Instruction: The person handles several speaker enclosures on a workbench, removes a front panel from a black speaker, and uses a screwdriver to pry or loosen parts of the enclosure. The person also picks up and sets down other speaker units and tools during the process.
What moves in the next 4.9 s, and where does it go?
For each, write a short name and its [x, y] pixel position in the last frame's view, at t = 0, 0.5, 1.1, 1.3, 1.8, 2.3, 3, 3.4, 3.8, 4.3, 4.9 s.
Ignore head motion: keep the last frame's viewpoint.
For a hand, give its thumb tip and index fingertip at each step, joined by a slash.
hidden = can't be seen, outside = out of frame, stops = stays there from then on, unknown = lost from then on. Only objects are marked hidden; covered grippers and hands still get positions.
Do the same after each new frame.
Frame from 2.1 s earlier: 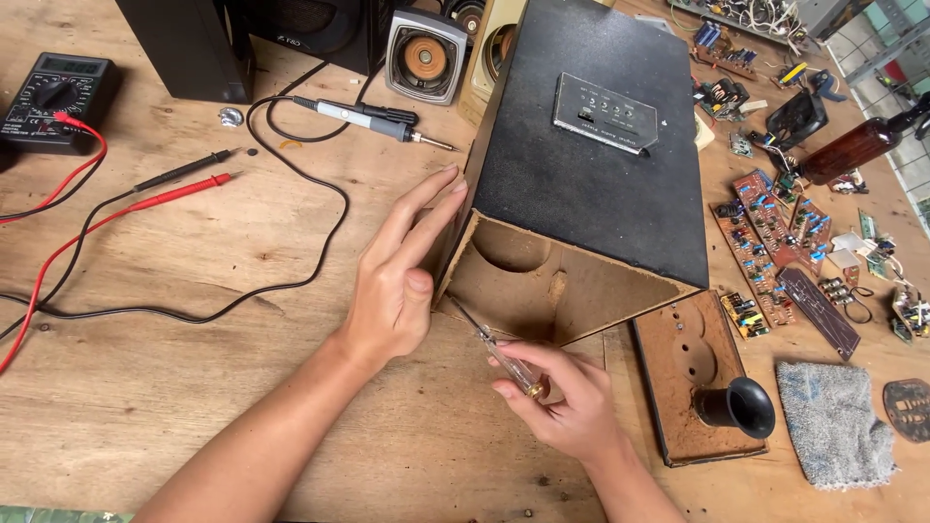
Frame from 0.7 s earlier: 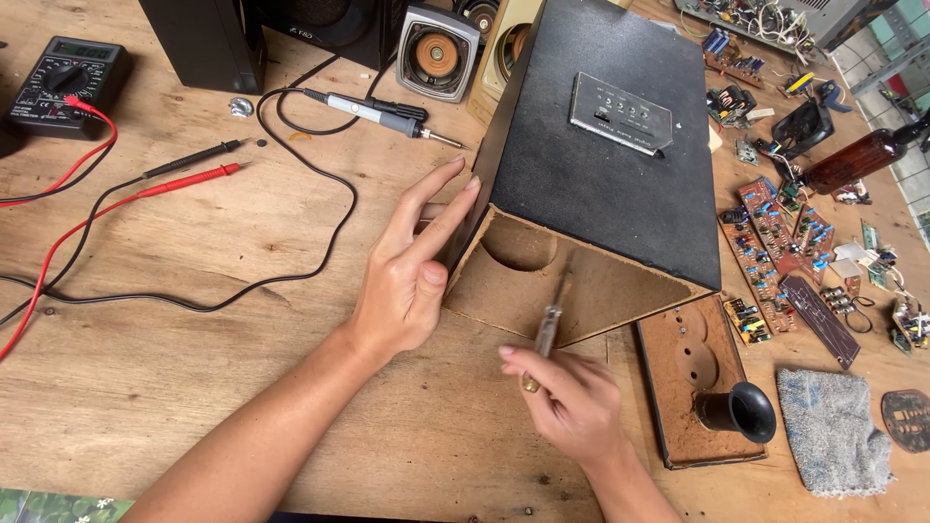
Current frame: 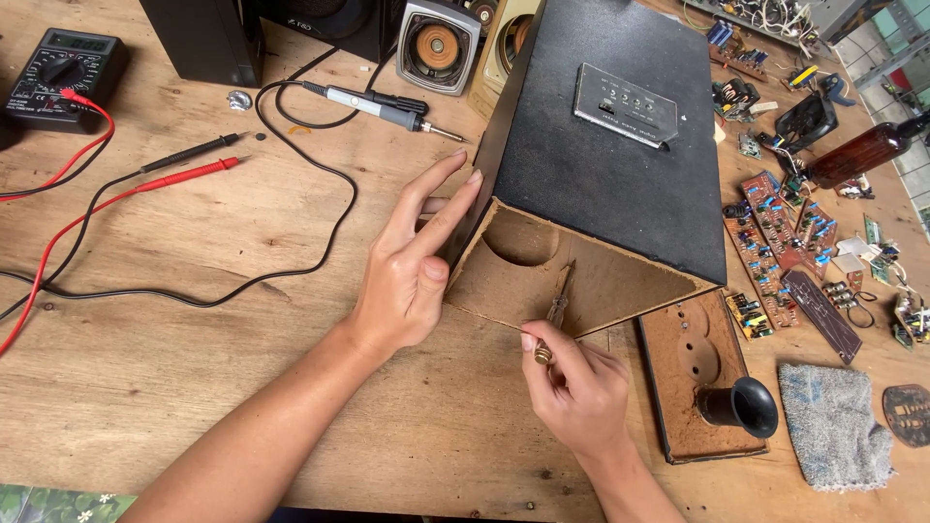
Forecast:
clear-handled screwdriver: [557, 312] [561, 331] [460, 351] [433, 398] [421, 448] [428, 423] [431, 409] [429, 418] [430, 407] stops
right hand: [531, 337]/[526, 328] [545, 353]/[536, 354] [528, 354]/[545, 360] [460, 416]/[490, 371] [446, 450]/[458, 434] [452, 437]/[460, 416] [457, 423]/[469, 407] [455, 434]/[469, 414] [456, 424]/[470, 403] stops

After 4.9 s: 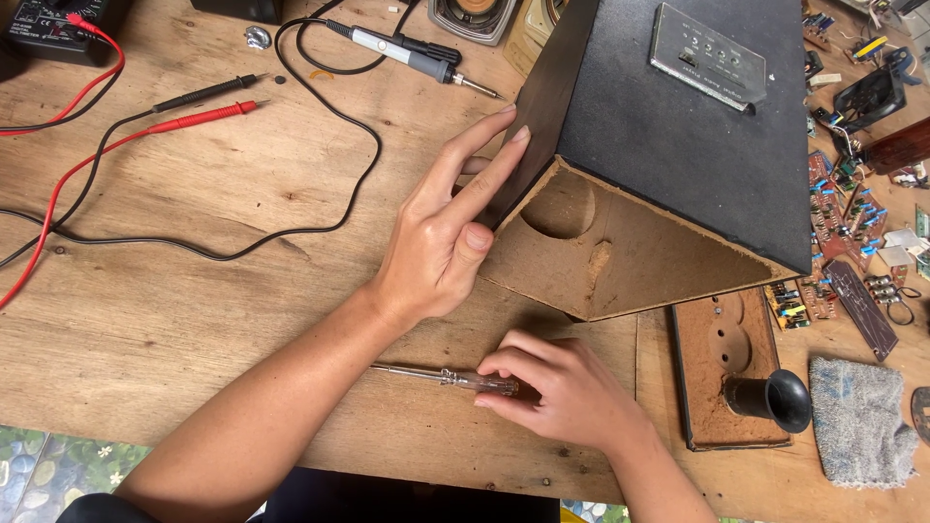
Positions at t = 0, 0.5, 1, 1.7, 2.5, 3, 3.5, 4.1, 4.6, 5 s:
right hand: [476, 398]/[489, 378] [474, 442]/[473, 355] [474, 423]/[475, 358] [473, 427]/[477, 361] [472, 425]/[475, 363] [479, 469]/[480, 364] [473, 422]/[475, 365] stops

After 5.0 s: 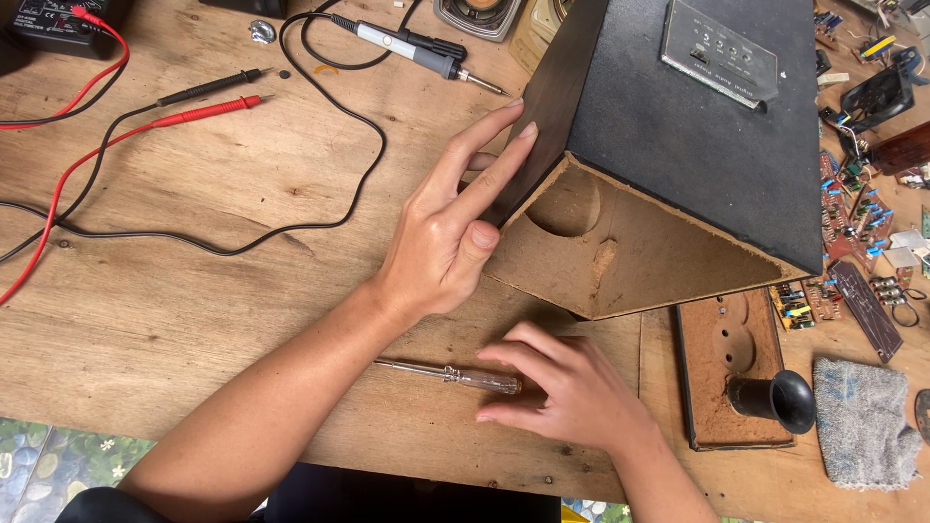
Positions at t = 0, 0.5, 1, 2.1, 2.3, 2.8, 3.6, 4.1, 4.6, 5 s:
clear-handled screwdriver: [452, 373] [452, 373] [452, 373] [495, 350] [547, 326] [591, 321] [577, 325] [563, 315] [593, 316] [623, 365]
left hand: [483, 235]/[534, 134] [484, 237]/[533, 136] [485, 237]/[532, 135] [491, 241]/[540, 136] [419, 192]/[466, 210] [564, 293]/[563, 288] [513, 246]/[522, 258] [403, 134]/[439, 156] [470, 219]/[496, 110] [544, 222]/[531, 135]
right hand: [477, 420]/[483, 360] [477, 427]/[480, 353] [478, 422]/[484, 357] [521, 366]/[522, 350] [561, 353]/[592, 341] [582, 346]/[621, 339] [578, 355]/[621, 348] [571, 350]/[599, 335] [602, 346]/[627, 330] [648, 364]/[637, 345]

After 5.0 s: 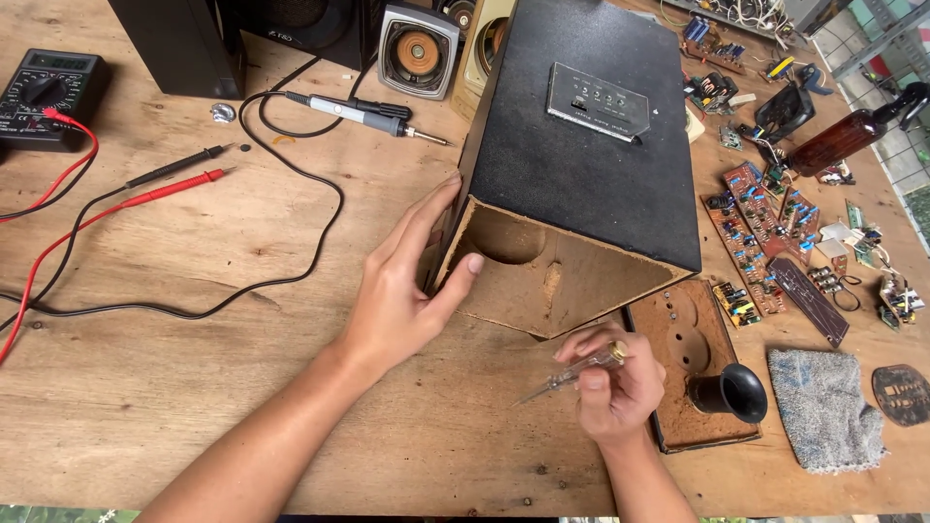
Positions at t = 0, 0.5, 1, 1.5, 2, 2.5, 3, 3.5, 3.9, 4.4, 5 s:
black wooden speaker enclosure with silver panel: [575, 164] [578, 165] [598, 174] stops
clear-handled screwdriver: [570, 376] [587, 363] [598, 385] [585, 389] [560, 391] [566, 391] [569, 390] [567, 391] stops
left hand: [475, 255]/[454, 183] [453, 260]/[458, 195] [490, 289]/[480, 230] [501, 315]/[480, 227] [468, 347]/[482, 226] [461, 351]/[481, 225] [459, 351]/[482, 226] [443, 326]/[480, 224] stops
right hand: [590, 371]/[583, 356] [614, 350]/[594, 333] [617, 393]/[614, 363] [594, 391]/[590, 368] [561, 394]/[548, 373] [570, 390]/[561, 368] [575, 389]/[563, 366] [573, 390]/[562, 367] [569, 389]/[558, 368] stops

